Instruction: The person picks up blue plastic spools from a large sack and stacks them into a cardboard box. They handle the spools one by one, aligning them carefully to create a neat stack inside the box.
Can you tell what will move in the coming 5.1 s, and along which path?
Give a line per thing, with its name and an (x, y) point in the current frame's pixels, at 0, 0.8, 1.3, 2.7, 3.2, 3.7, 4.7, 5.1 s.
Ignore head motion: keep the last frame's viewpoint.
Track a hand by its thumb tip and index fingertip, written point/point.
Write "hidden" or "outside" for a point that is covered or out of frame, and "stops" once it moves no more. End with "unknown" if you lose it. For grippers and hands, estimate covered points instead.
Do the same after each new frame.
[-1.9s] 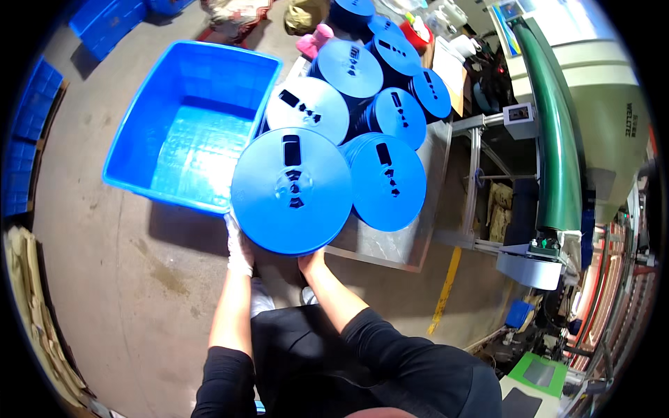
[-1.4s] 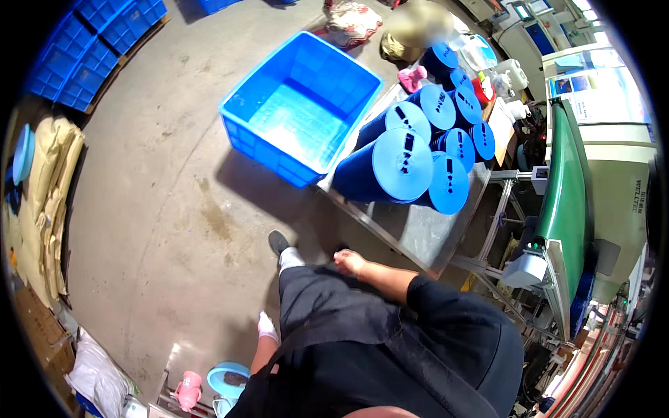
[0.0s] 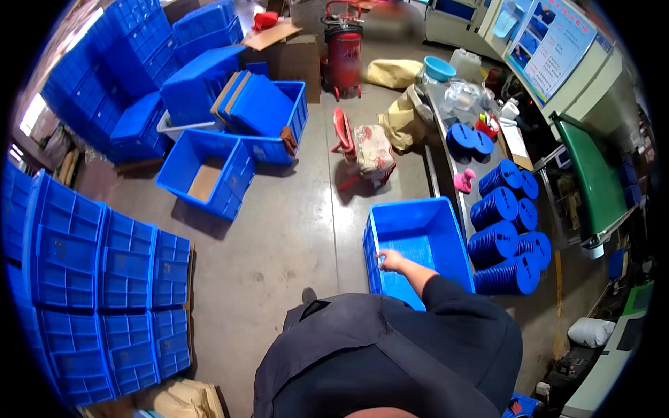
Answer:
tan woven sack with grey lining: (395, 73) (395, 73) (395, 73) (386, 58) (382, 33) (373, 33) (374, 29) (380, 14)
left hand: (276, 355)/(282, 359) (252, 177)/(252, 180) (279, 84)/(280, 89) (368, 57)/(367, 59) (378, 26)/(365, 24) (376, 27)/(367, 28) (391, 23)/(386, 24) (402, 14)/(397, 16)
right hand: (379, 267)/(375, 257) (354, 137)/(356, 137) (384, 155)/(383, 159) (401, 57)/(403, 59) (385, 31)/(381, 30) (382, 29)/(376, 27) (367, 27)/(367, 29) (367, 41)/(368, 44)

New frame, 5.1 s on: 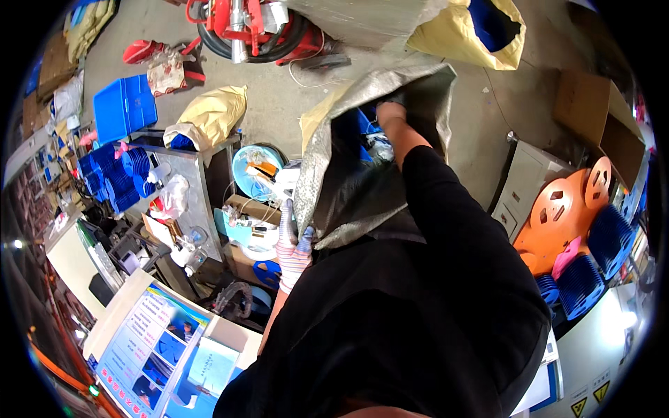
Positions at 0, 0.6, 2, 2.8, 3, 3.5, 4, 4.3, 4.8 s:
tan woven sack with grey lining: (366, 162) (358, 156) (387, 69) stops
blue plastic spool: (368, 120) (356, 111) (546, 33) (530, 46) (571, 83) (527, 42) (578, 52) (515, 33) (471, 12)
left hand: (308, 231)/(288, 202) (310, 194)/(289, 173) (308, 122)/(305, 115) (409, 134)/(398, 130) (415, 117)/(405, 111) (397, 128)/(388, 126) (443, 82)/(437, 68) (438, 41)/(434, 24) (438, 30)/(426, 13)
right hand: (382, 110)/(382, 111) (379, 111)/(379, 109) (555, 68)/(555, 72) (559, 88)/(559, 92) (581, 127)/(581, 130) (535, 65)/(537, 70) (599, 115)/(600, 122) (541, 85)/(543, 88) (481, 39)/(482, 43)

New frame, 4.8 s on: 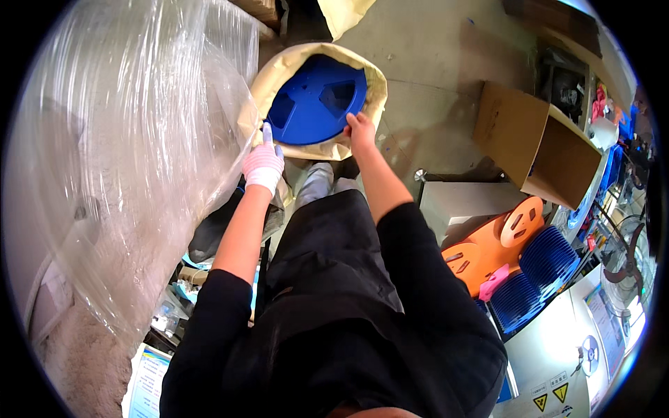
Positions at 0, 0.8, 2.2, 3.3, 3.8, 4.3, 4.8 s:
stack of blue plastic spools: (550, 257) (550, 257) (550, 257) (533, 255) (530, 262) (547, 280) (556, 286)
blue plastic spool: hidden hidden hidden (581, 302) (595, 307) (568, 280) (494, 249)
left hand: (278, 147)/(265, 124) (260, 162)/(249, 147) unknown
right hand: (346, 116)/(347, 121) (364, 170)/(367, 165) (501, 251)/(498, 247) (541, 229)/(537, 228) (536, 240)/(533, 240) (551, 317)/(550, 306) (543, 346)/(548, 326)

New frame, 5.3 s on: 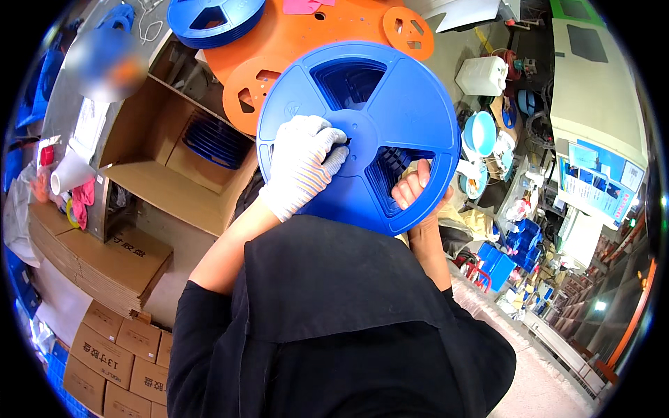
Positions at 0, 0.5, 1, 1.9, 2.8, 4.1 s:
stack of blue plastic spools: (358, 141) (375, 145) (401, 128) (392, 139) (357, 134) (356, 112)
blue plastic spool: (353, 139) (377, 142) (412, 117) (237, 89) (153, 190) (170, 169)
blue plastic spool: hidden hidden hidden (379, 135) (330, 138) (335, 125)
left hand: (341, 150)/(342, 139) (340, 140)/(343, 137) (310, 161)/(320, 132) (228, 178)/(231, 162) (193, 229)/(194, 211) (259, 182)/(279, 165)
right hand: (452, 187)/(427, 183) (461, 195)/(437, 187) (488, 166)/(467, 157) (453, 148)/(434, 140) (419, 135)/(398, 129) (474, 170)/(446, 162)

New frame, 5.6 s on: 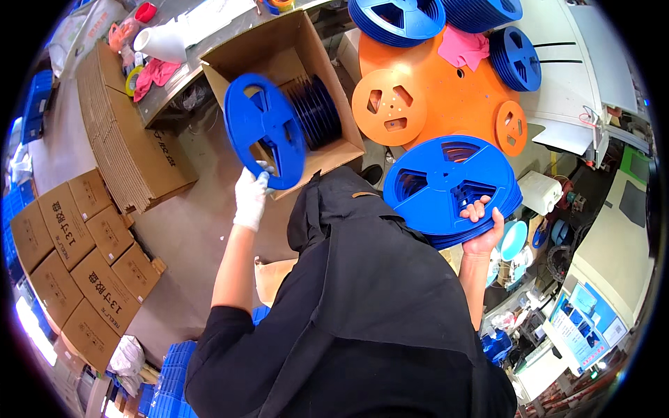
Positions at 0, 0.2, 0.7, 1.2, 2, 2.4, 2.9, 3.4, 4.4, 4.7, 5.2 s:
stack of blue plastic spools: (452, 188) (451, 188) (463, 160) (467, 161) (463, 164) (477, 183) (456, 183) (442, 182) (502, 257) (527, 244) (576, 199)
blue plastic spool: (447, 180) (446, 179) (463, 158) (460, 160) (456, 152) (392, 96) (366, 98) (258, 128) (296, 124) stops
blue plastic spool: hidden hidden hidden hidden hidden (472, 176) (450, 174) (437, 172) (503, 247) (528, 238) (576, 195)
left hand: (266, 172)/(265, 163) (273, 157)/(271, 153) (325, 134)/(328, 109) (371, 181)/(406, 160) (368, 168)/(394, 154) (332, 150)/(337, 137) (311, 162)/(316, 148) (262, 158)/(263, 149) (441, 176)/(450, 159) (468, 168)/(470, 155) (533, 145)/(531, 137)
right hand: (495, 209)/(485, 199) (497, 208)/(486, 197) (520, 233)/(511, 222) (525, 245)/(513, 233) (532, 216)/(519, 203) (512, 193)/(502, 178) (499, 191)/(487, 175) (484, 196)/(475, 187) (506, 257)/(500, 255) (531, 248)/(526, 245) (580, 209)/(577, 206)

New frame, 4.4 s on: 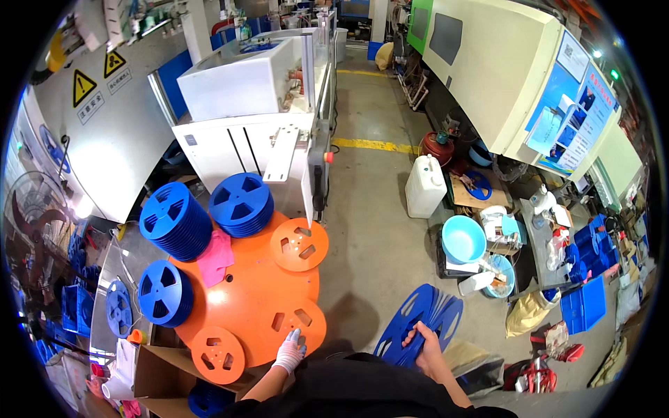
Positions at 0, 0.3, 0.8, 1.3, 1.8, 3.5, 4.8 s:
stack of blue plastic spools: (418, 326) (440, 259) (419, 149) (385, 107) (362, 89) (381, 108) (347, 332)
blue plastic spool: (406, 322) (432, 257) (414, 148) (382, 108) (361, 90) (372, 123) (412, 400)
left hand: (306, 348)/(298, 330) (326, 308)/(318, 296) (349, 199)/(343, 196) (348, 191)/(347, 201) (336, 169)/(335, 176) (403, 160)/(390, 155) (457, 352)/(447, 360)
right hand: (421, 322)/(415, 327) (447, 254)/(441, 260) (433, 143)/(429, 147) (392, 99)/(391, 102) (371, 81)/(371, 84) (370, 98)/(374, 103) (321, 318)/(331, 322)

